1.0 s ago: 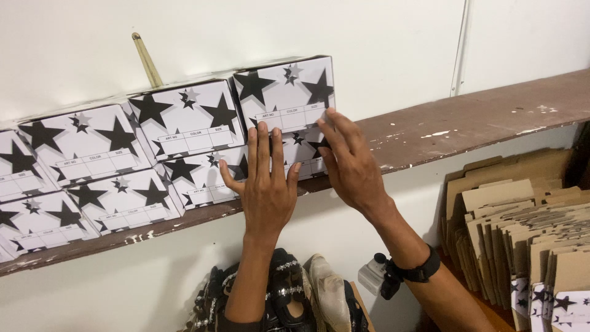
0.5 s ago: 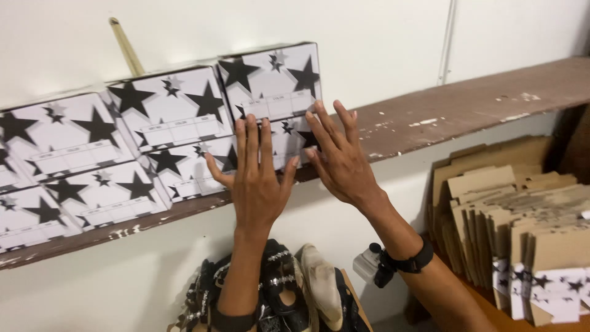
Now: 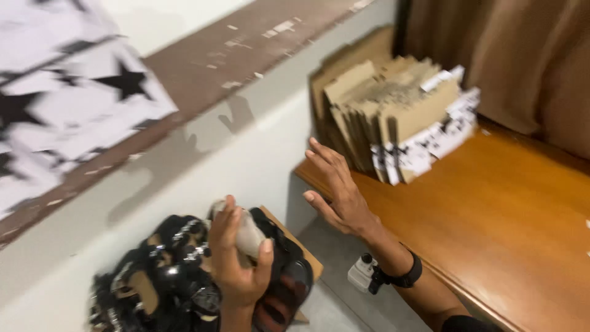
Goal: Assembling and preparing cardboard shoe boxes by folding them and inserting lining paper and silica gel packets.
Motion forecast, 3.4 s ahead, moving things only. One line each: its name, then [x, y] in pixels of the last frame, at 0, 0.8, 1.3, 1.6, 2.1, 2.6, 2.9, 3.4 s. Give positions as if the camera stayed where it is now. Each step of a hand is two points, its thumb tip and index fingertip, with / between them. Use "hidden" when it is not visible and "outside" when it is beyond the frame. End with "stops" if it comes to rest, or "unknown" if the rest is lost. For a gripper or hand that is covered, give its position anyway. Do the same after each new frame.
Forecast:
flat star-patterned cardboard shoe box blank: [431, 129] [431, 129] [431, 129] [431, 129] [413, 104] [422, 104] [436, 116] [506, 140]
left hand: [263, 238]/[237, 210] [425, 229]/[408, 207] [424, 180]/[409, 165] [410, 155]/[399, 144] [402, 142]/[398, 135] [395, 144]/[396, 143] [402, 157]/[399, 150] [455, 183]/[453, 182]
right hand: [304, 193]/[309, 153] [463, 226]/[469, 206] [445, 178]/[449, 162] [422, 153]/[426, 140] [404, 135]/[399, 123] [419, 124]/[421, 121] [460, 108]/[464, 104] [550, 126]/[559, 114]

